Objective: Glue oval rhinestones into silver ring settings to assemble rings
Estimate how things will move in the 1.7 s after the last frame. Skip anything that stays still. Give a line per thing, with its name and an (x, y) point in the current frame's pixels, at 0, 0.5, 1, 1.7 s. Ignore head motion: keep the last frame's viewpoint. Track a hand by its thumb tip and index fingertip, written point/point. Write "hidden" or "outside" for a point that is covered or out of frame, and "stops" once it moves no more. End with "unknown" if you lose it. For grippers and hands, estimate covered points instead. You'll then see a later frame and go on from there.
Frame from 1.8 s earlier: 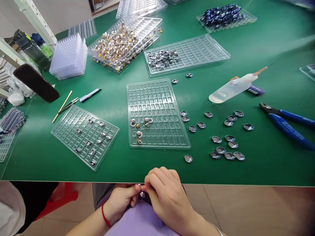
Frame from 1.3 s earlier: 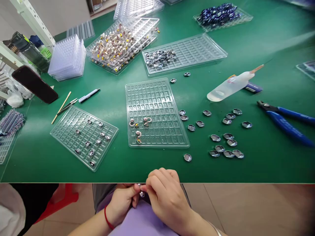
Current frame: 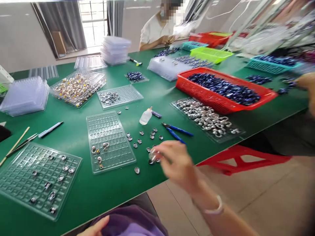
silver ring with orange strip: (100, 161) (100, 161) (100, 161) (92, 195)
right hand: (160, 152)/(154, 153) (190, 98)/(192, 95) (133, 152)/(131, 154) (98, 190)/(98, 197)

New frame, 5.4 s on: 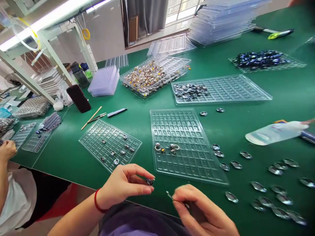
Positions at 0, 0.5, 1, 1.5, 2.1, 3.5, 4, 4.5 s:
silver ring with orange strip: (171, 197) (173, 207) (180, 213) (178, 214) (177, 210) (179, 184) (184, 186) (184, 186)
small oval silver setting: (150, 182) (156, 194) (159, 198) (159, 196) (161, 196) (157, 192) (152, 193) (161, 200)
left hand: (154, 191)/(152, 179) (160, 203)/(158, 189) (164, 211)/(161, 195) (158, 202)/(163, 193) (157, 197)/(160, 192) (153, 194)/(150, 188) (150, 193)/(150, 190) (156, 203)/(157, 197)
right hand: (172, 201)/(173, 208) (166, 204)/(164, 206) (170, 206)/(168, 212) (167, 207)/(166, 216) (166, 202)/(164, 210) (180, 191)/(172, 187) unknown

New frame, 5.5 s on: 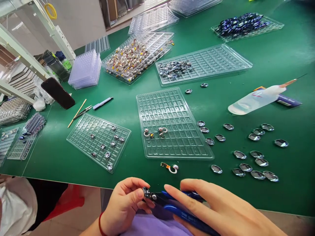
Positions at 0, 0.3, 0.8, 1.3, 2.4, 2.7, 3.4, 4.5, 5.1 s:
left hand: (144, 191)/(146, 187) (141, 184)/(155, 192) (143, 183)/(155, 191) (140, 182)/(151, 184) (140, 185)/(151, 189) (140, 184)/(150, 190) (138, 180)/(145, 206) (135, 176)/(145, 198) (136, 176)/(144, 195)
right hand: (186, 207)/(168, 190) (184, 206)/(167, 191) (174, 210)/(159, 193) (178, 208)/(162, 187) (177, 208)/(159, 189) (180, 205)/(161, 189) (177, 207)/(161, 191) (174, 204)/(160, 186) (180, 204)/(163, 189)

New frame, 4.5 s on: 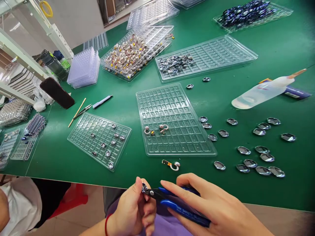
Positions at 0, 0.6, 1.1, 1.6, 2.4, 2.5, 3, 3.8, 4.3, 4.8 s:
blue-handled cutting pliers: (176, 201) (175, 199) outside outside stops
silver ring with orange strip: (172, 165) (172, 165) (172, 165) (168, 161) (163, 193) (163, 193) (163, 195) (155, 204) (156, 199) (157, 194)
small oval silver setting: (144, 188) (144, 186) (145, 182) (145, 179) (151, 190) (151, 190) (153, 191) (152, 200) (152, 198) (153, 195)
left hand: (136, 174)/(146, 196) (137, 174)/(146, 192) (143, 174)/(145, 173) (152, 184)/(151, 172) (159, 201)/(156, 185) (161, 201)/(157, 186) (158, 198)/(159, 187) (162, 210)/(150, 197) (158, 207)/(151, 198) (160, 206)/(151, 198)
right hand: (176, 202)/(161, 184) (182, 202)/(165, 187) outside (172, 164)/(166, 163) (162, 192)/(158, 198) (162, 192)/(158, 199) (162, 195)/(156, 196) (159, 203)/(152, 208) (154, 202)/(151, 207) (157, 205)/(149, 206)

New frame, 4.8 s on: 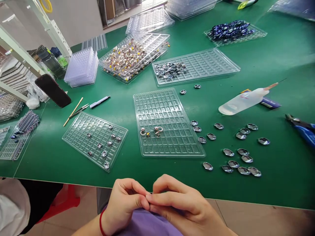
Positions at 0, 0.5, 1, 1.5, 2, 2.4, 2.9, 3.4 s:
silver ring with orange strip: (152, 194) (153, 189) (155, 198) (161, 208) (153, 203) (153, 205) (155, 200) (156, 180)
small oval silver setting: (148, 195) (148, 193) (150, 195) (149, 194) (147, 192) (148, 193) (150, 192) (152, 178)
left hand: (155, 205)/(146, 198) (150, 195)/(148, 188) (152, 201)/(148, 190) (151, 199)/(147, 191) (151, 197)/(147, 189) (151, 199)/(149, 192) (154, 198)/(152, 190) (150, 179)/(153, 177)
right hand: (152, 204)/(144, 206) (160, 197)/(154, 200) (162, 193)/(156, 199) (167, 202)/(155, 204) (163, 202)/(151, 200) (161, 201)/(150, 202) (160, 196)/(155, 198) (223, 164)/(216, 161)

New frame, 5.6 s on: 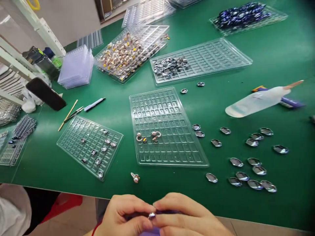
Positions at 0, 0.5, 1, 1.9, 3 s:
blue-handled cutting pliers: (312, 119) (312, 119) (248, 162) (162, 218) (164, 222)
dark oval rhinestone: (152, 216) (129, 196) (135, 200) (137, 207) (138, 210)
left hand: (156, 226)/(160, 213) (128, 197)/(130, 192) (137, 209)/(139, 196) (137, 214)/(141, 203) (140, 219)/(142, 206)

